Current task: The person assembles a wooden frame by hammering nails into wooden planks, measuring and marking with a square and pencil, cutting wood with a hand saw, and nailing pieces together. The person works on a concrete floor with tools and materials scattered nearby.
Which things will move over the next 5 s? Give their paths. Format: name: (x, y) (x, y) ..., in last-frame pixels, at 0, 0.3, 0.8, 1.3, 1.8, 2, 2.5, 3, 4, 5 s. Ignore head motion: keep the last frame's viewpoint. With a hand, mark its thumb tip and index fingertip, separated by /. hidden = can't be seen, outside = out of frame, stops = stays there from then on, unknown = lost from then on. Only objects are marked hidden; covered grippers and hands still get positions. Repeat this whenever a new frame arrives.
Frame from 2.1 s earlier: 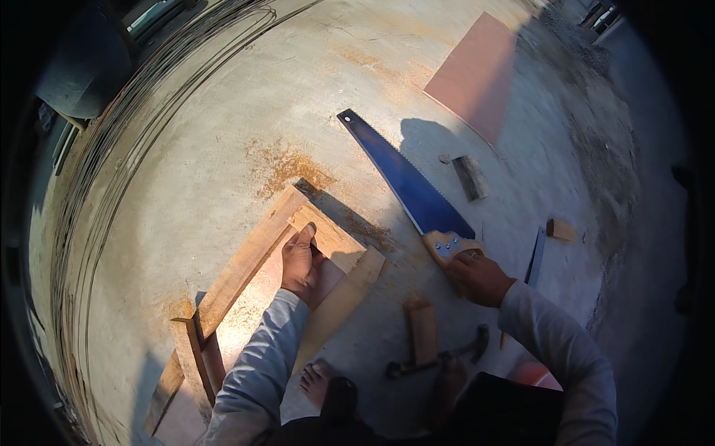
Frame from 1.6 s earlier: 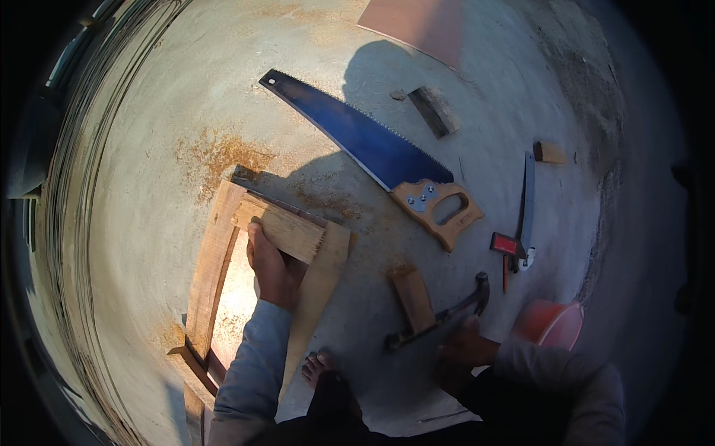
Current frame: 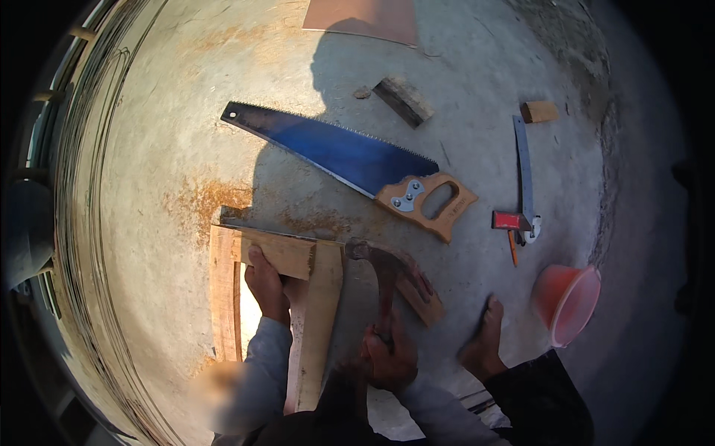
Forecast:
red claw hammer with black and yellow grip: (387, 295) (349, 298) (391, 297) (399, 302) (357, 286) (421, 263) (332, 283) (277, 271) (354, 284) (318, 308)
short light wooden plank: (277, 253) (276, 250) (275, 249) (273, 251) (273, 253) (273, 252) (267, 254) (263, 250) (278, 251) (273, 245)
left hand: (250, 246)/(271, 248) (253, 242)/(271, 250) (256, 248)/(271, 247) (253, 249)/(266, 245) (253, 249)/(265, 245) (253, 250)/(263, 245) (262, 252)/(267, 245) (306, 257)/(303, 253) (266, 253)/(277, 254) (225, 265)/(215, 264)
right hand: (353, 337)/(363, 303) (356, 333)/(355, 301) (380, 331)/(388, 299) (381, 335)/(387, 306) (361, 304)/(361, 290) (395, 300)/(396, 280) (330, 324)/(322, 290) (298, 306)/(272, 271) (376, 317)/(359, 286) (351, 315)/(345, 298)

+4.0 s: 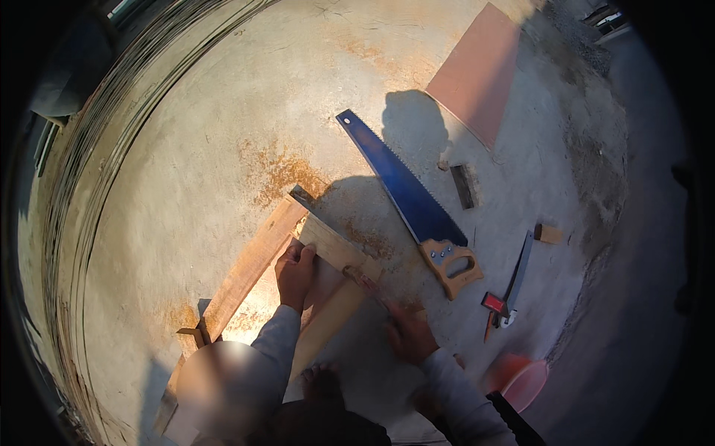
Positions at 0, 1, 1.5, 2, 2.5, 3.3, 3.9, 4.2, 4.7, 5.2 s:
red claw hammer with black and yellow grip: (382, 301) (344, 309) (349, 329) (340, 289) (335, 315) (352, 322) (433, 309) stops
left hand: (310, 245)/(314, 250) (265, 235)/(254, 229) (285, 245)/(262, 213) (284, 245)/(260, 215) (285, 244)/(261, 215) (274, 237)/(252, 210) (253, 203)/(234, 184) (254, 178)/(248, 153) (310, 157)/(340, 139) (458, 311)/(466, 291)
right hand: (385, 334)/(386, 303) (368, 324)/(370, 309) (375, 339)/(364, 315) (357, 314)/(344, 291) (367, 326)/(352, 304) (380, 342)/(378, 319) (478, 344)/(477, 335) (524, 381)/(520, 377) (487, 383)/(487, 381) (531, 383)/(532, 380)

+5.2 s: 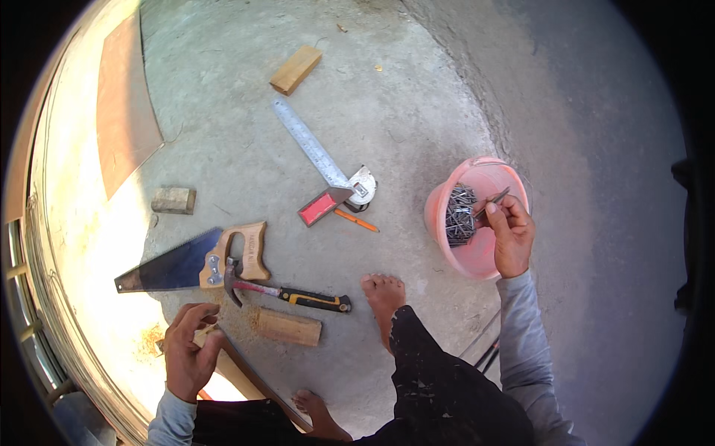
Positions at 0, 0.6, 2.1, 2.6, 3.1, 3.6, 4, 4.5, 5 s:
red claw hammer with black and yellow grip: (279, 293) (279, 293) (239, 164) (122, 293) (123, 354) (116, 356) (116, 359) (121, 356) (108, 356)
steel nail: (493, 201) (235, 329) (163, 397) (159, 379) (160, 371) (160, 368) (161, 367) (160, 368) (154, 378)
left hand: (222, 336)/(214, 310) (275, 316)/(282, 304) (176, 384)/(182, 382) (173, 359)/(177, 358) (175, 351)/(176, 350) (177, 349)/(177, 348) (177, 348)/(179, 347) (177, 350)/(179, 349) (180, 368)/(180, 368)
right hand: (477, 213)/(475, 208) (299, 311)/(290, 288) (258, 157)/(253, 148) (125, 297)/(126, 282) (118, 354)/(118, 344) (116, 357)/(114, 353) (115, 359)/(114, 358) (117, 355)/(117, 352) (113, 359)/(110, 355)

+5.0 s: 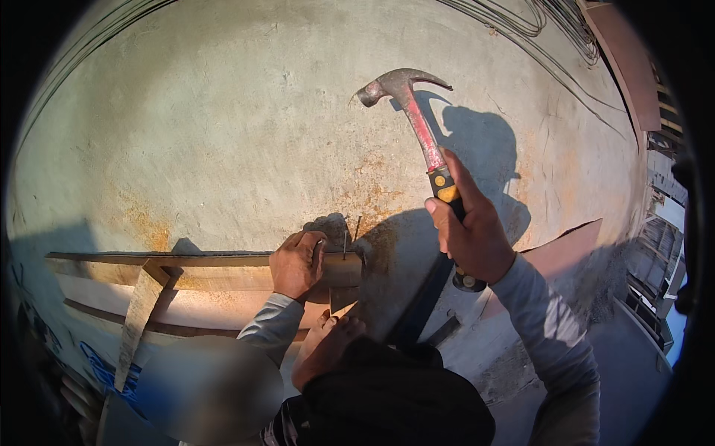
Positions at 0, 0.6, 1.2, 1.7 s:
red claw hammer with black and yellow grip: (435, 162) (413, 186) (406, 236) (437, 150)
left hand: (318, 242)/(316, 237) (290, 250)/(289, 241) (292, 251)/(292, 241) (293, 255)/(292, 242)
right hand: (432, 231)/(432, 174) (436, 223)/(425, 175) (426, 242)/(412, 198) (444, 205)/(442, 167)

